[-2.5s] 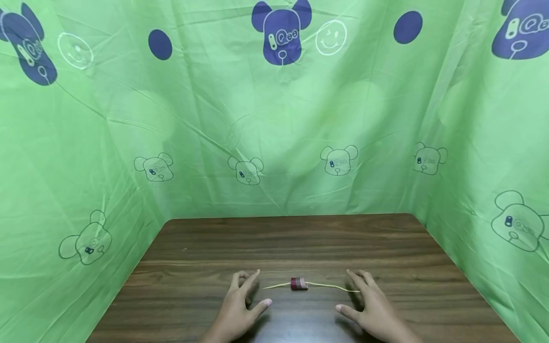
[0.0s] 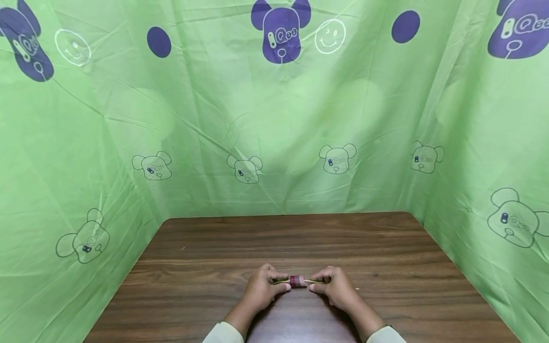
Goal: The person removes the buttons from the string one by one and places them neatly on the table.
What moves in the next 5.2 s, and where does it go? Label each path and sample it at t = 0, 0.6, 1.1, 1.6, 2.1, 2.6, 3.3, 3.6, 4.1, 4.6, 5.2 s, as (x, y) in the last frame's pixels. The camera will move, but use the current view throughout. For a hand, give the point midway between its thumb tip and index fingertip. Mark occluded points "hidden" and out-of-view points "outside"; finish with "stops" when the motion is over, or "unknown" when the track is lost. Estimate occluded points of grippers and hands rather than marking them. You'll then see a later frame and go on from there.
yellow string with threaded buttons: (301, 281) (301, 281) (305, 278) (306, 276) (306, 277) (311, 278) (315, 279) (316, 278) (316, 277) (315, 279) (312, 279)
right hand: (309, 288) (310, 287) (313, 279) (314, 274) (308, 277) (301, 283) (303, 285) (303, 283) (303, 282) (305, 286) (305, 287)

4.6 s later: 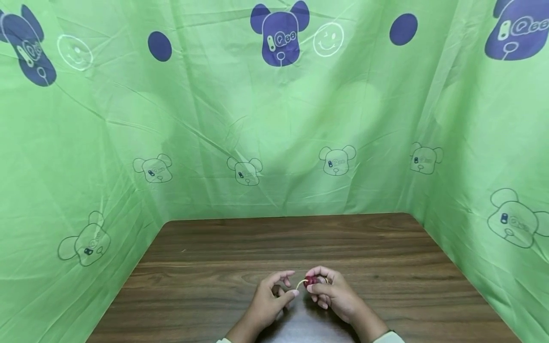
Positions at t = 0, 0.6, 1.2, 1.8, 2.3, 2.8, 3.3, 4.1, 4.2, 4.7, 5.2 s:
dark red button: hidden hidden (309, 284) (306, 283) (305, 285) (303, 287) (302, 288) (299, 287) (298, 286) (293, 282) (285, 276)
left hand: (295, 286) (298, 291) (299, 292) (299, 292) (299, 293) (300, 293) (301, 293) (299, 293) (298, 293) (291, 288) (284, 281)

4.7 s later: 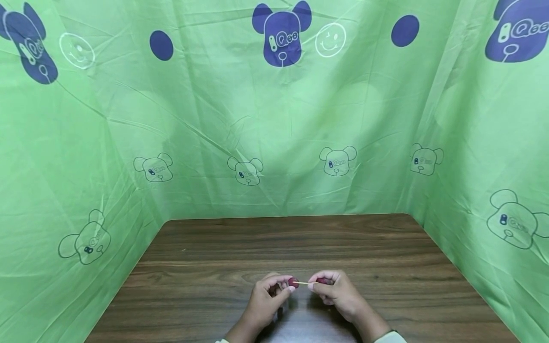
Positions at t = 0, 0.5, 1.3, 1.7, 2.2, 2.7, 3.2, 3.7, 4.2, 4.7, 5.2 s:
dark red button: (293, 282) (286, 276) (267, 265) (263, 264) (263, 266) stops
left hand: (292, 288) (284, 280) (264, 269) (261, 268) (261, 270) (259, 271) (258, 270) (256, 269) (256, 268) (256, 268) (260, 267)
right hand: (308, 289) (312, 286) (313, 285) (313, 285) (312, 286) (312, 285) (312, 284) (309, 285) (309, 284) (311, 282) (314, 277)

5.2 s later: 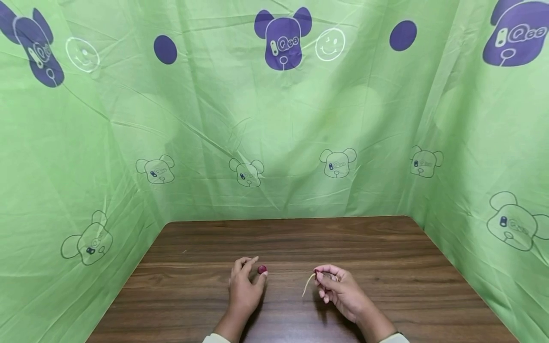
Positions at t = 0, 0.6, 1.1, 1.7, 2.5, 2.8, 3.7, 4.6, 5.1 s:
dark red button: hidden (316, 275) (314, 276) (310, 280) (307, 285) (306, 286) (306, 286) (297, 279) (293, 276)
left hand: (260, 268) (266, 269) (283, 276) (302, 287) (305, 291) (306, 291) (306, 292) (296, 283) (292, 280)
right hand: (314, 278) (315, 282) (314, 282) (312, 285) (309, 292) (308, 292) (310, 289) (316, 287) (316, 287)

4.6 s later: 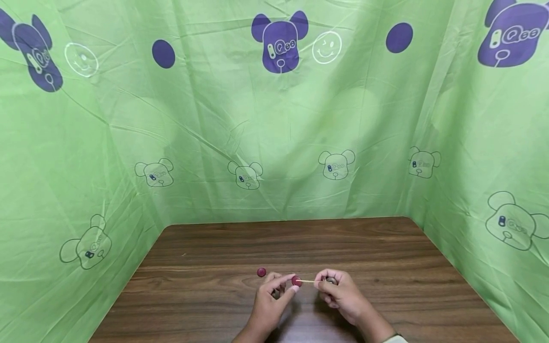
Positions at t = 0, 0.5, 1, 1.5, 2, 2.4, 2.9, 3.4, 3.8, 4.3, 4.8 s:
dark red button: (297, 281) (293, 278) (287, 274) (282, 272) stops
left hand: (296, 285) (291, 282) (286, 278) (281, 275) stops

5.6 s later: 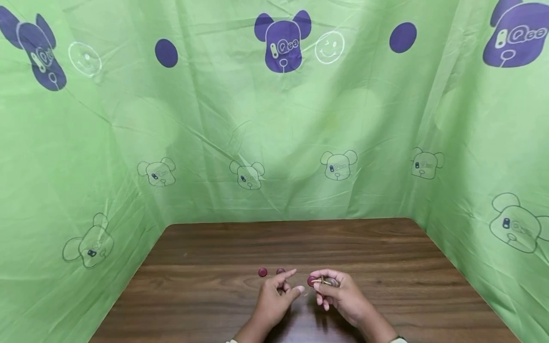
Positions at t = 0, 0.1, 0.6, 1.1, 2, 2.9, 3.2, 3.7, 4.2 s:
dark red button: (312, 281) (313, 281) (312, 282) (308, 290) (303, 289) (298, 285) (296, 285) (294, 283) (294, 279)
left hand: (300, 282) (300, 282) (305, 289) (310, 293) (306, 294) (302, 290) (299, 288) (297, 287) (297, 283)

